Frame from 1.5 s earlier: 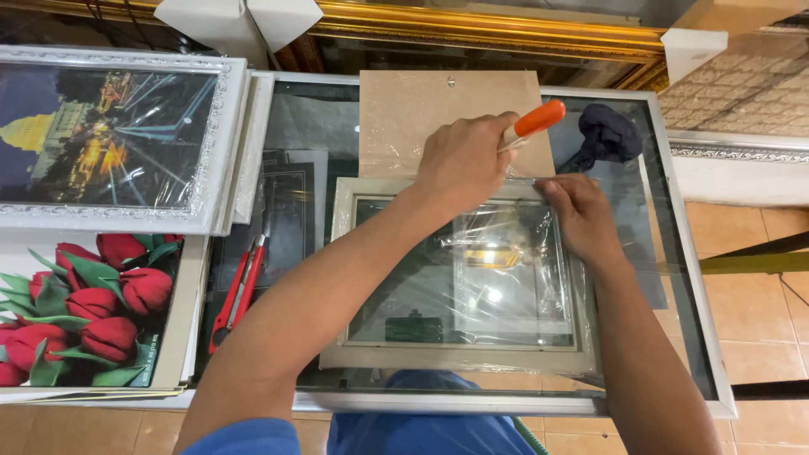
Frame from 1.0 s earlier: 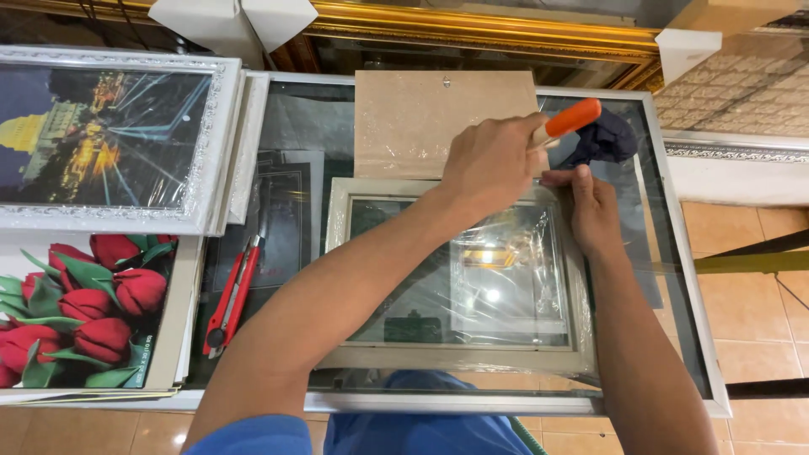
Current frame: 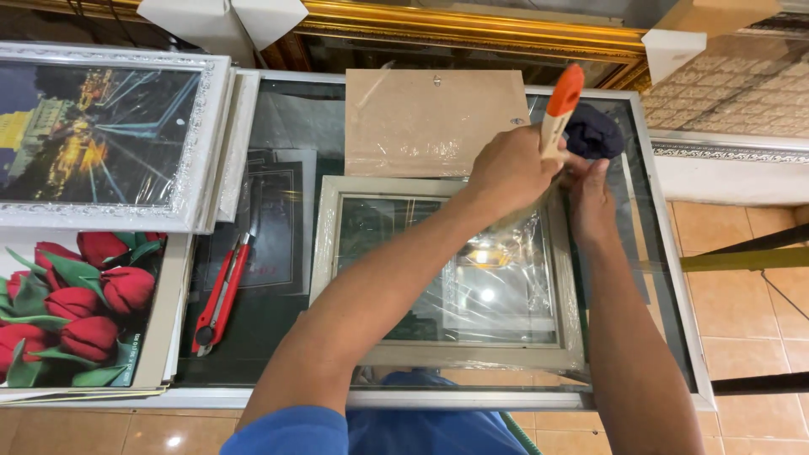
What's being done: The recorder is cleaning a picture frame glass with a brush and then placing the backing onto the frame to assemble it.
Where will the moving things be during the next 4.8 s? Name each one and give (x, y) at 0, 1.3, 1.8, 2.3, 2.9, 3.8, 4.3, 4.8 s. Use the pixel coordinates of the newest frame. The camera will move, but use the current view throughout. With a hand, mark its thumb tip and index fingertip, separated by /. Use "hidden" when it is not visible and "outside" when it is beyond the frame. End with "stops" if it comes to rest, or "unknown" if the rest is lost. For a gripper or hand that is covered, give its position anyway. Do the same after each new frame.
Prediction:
paintbrush with orange-tipped handle: (551, 142) (513, 209) (280, 246) (513, 251) (421, 267) (415, 253) (326, 249) (508, 218)
left hand: (559, 164)/(551, 152) (528, 209)/(521, 195) (304, 241)/(295, 224) (526, 253)/(526, 234) (433, 290)/(423, 276) (433, 252)/(429, 229) (346, 257)/(343, 237) (518, 222)/(515, 205)
right hand: (595, 143)/(547, 139) (580, 163)/(544, 164) (576, 163)/(543, 166) (570, 165)/(540, 167) (564, 165)/(539, 169) (563, 164)/(542, 167) (564, 166)/(542, 168) (578, 168)/(541, 167)

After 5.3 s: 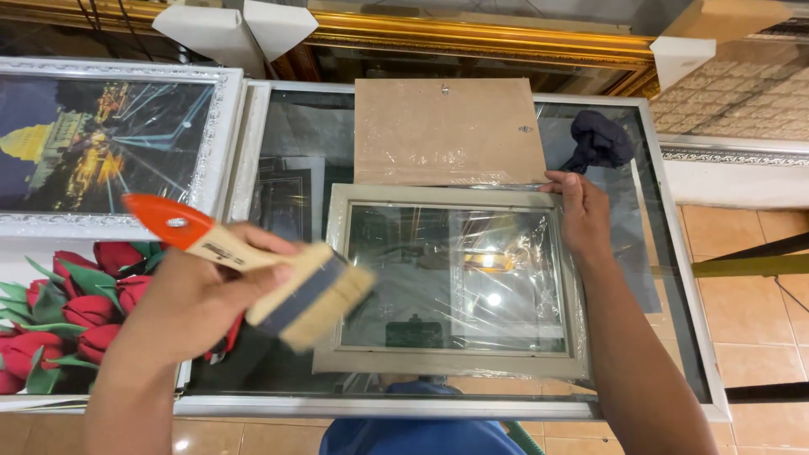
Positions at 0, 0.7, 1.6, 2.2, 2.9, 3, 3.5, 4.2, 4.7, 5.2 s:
paintbrush with orange-tipped handle: (263, 270) (385, 249) (490, 267) (516, 286) (589, 287) (562, 218) (457, 201) (383, 217) (351, 374) (535, 321)
left hand: (283, 279)/(293, 258) (388, 256)/(406, 266) (473, 260)/(495, 272) (530, 311)/(527, 303) (587, 300)/(573, 315) (576, 231)/(570, 227) (475, 202)/(470, 192) (297, 161)/(327, 150) (337, 180)/(336, 179) (350, 184)/(338, 190)
right hand: (570, 176)/(549, 176) (567, 177)/(542, 177) (568, 176)/(543, 177) (570, 174)/(545, 176) (590, 174)/(548, 175) (601, 167)/(568, 176) (589, 174)/(559, 164) (420, 214)/(421, 198) (375, 390)/(316, 348) (510, 323)/(500, 281)

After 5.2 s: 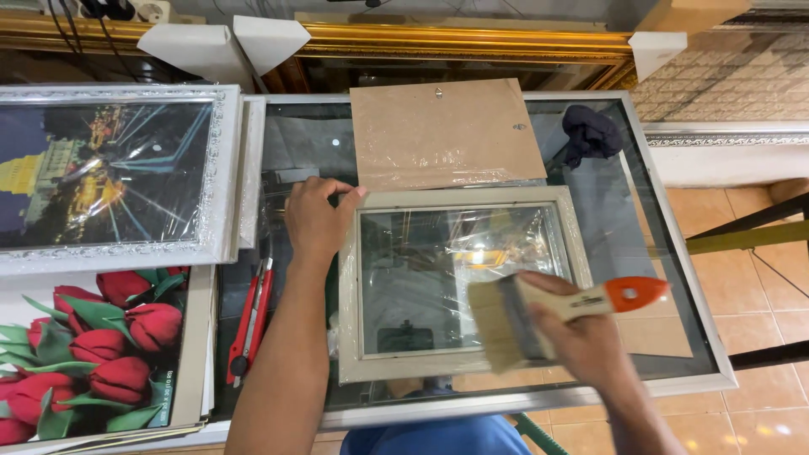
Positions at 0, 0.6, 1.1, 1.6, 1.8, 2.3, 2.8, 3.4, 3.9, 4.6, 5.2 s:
paintbrush with orange-tipped handle: (562, 311) (471, 273) (457, 235) (627, 210) (650, 204) (383, 300) (442, 237) (491, 244) (568, 215) (624, 229) (649, 227)
left hand: (363, 192)/(350, 199) (363, 191)/(352, 198) (363, 189)/(353, 196) (365, 189)/(351, 196) (365, 190)/(352, 198) (363, 190)/(353, 197) (371, 195)/(357, 196) (373, 195)/(350, 200) (370, 197)/(349, 200) (275, 253)/(264, 240) (352, 235)/(333, 207)
right hand: (538, 315)/(524, 275) (447, 277)/(442, 246) (421, 235)/(421, 199) (606, 212)/(602, 189) (629, 207)/(627, 185) (381, 305)/(356, 286) (431, 246)/(411, 223) (484, 253)/(464, 232) (554, 230)/(541, 205) (627, 226)/(646, 203) (495, 220)/(506, 178)

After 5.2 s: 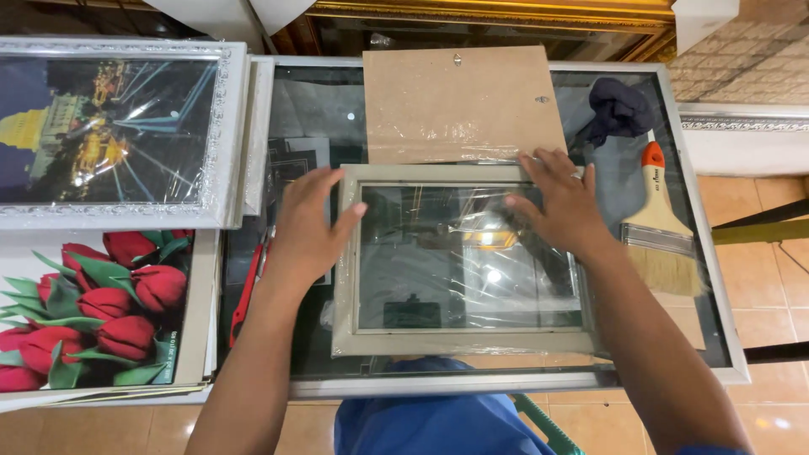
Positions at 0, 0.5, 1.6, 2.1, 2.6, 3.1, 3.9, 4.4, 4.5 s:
red tulip print sheet: (83, 311) (83, 311) hidden hidden (83, 261) (478, 205) (472, 256) stops
left hand: (360, 208)/(342, 179) (372, 198)/(358, 169) unknown
right hand: (507, 201)/(521, 158) (554, 141)/(580, 100) (545, 218)/(558, 177) (544, 215)/(555, 177) (527, 242)/(510, 192) (600, 223)/(590, 200) (602, 280)/(573, 251) (499, 272)/(499, 223) (482, 272)/(483, 220)

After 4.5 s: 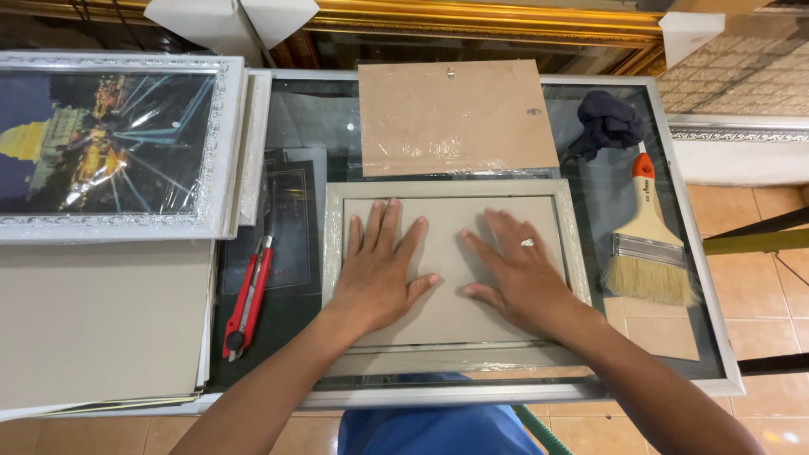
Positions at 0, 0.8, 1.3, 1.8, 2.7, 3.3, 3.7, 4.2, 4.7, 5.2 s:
brown backing board: (455, 116) (455, 116) (455, 116) (455, 116) (455, 116) (445, 123) (456, 48) (455, 318) (457, 300) (462, 270)
clear plastic film: (449, 142) (436, 133) (433, 121) (438, 254) (452, 266) (443, 272) (443, 272) (443, 272) hidden hidden
left hand: (438, 274)/(417, 223) (363, 115)/(348, 115) (433, 123)/(394, 61) (411, 296)/(428, 282) (479, 392)/(470, 298) (481, 380)/(472, 324) (483, 378)/(471, 322) (455, 441)/(454, 426) (464, 389)/(454, 371) (482, 372)/(474, 351)
right hand: (466, 286)/(467, 233) (488, 211)/(501, 171) (492, 207)/(505, 168) (500, 186)/(460, 171) (498, 221)/(490, 182) (432, 111)/(446, 65) (478, 7)/(492, 11) (458, 234)/(452, 215) (482, 379)/(473, 301) (488, 352)/(490, 277)

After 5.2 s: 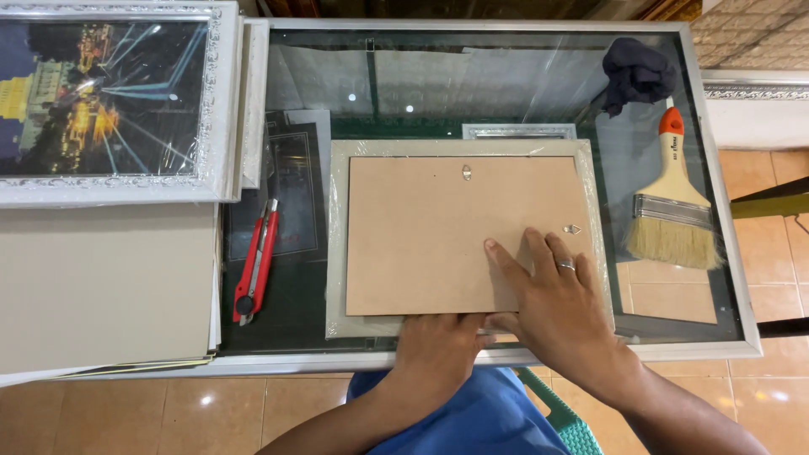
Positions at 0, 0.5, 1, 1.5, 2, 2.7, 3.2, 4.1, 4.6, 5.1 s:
left hand: (487, 341)/(479, 319) (394, 324)/(347, 253) (399, 319)/(343, 254) (392, 166)/(392, 158) (395, 152)/(393, 150) (341, 232)/(331, 241) (381, 317)/(378, 320) (375, 149)/(378, 151) (366, 161)/(363, 159) (340, 231)/(338, 228)
right hand: (493, 321)/(498, 245) (500, 327)/(545, 255) (521, 293)/(547, 256) (526, 161)/(532, 153) (523, 150)/(528, 153) (568, 222)/(577, 233) (547, 316)/(547, 311) (524, 157)/(525, 155) (534, 164)/(537, 156) (571, 223)/(583, 230)

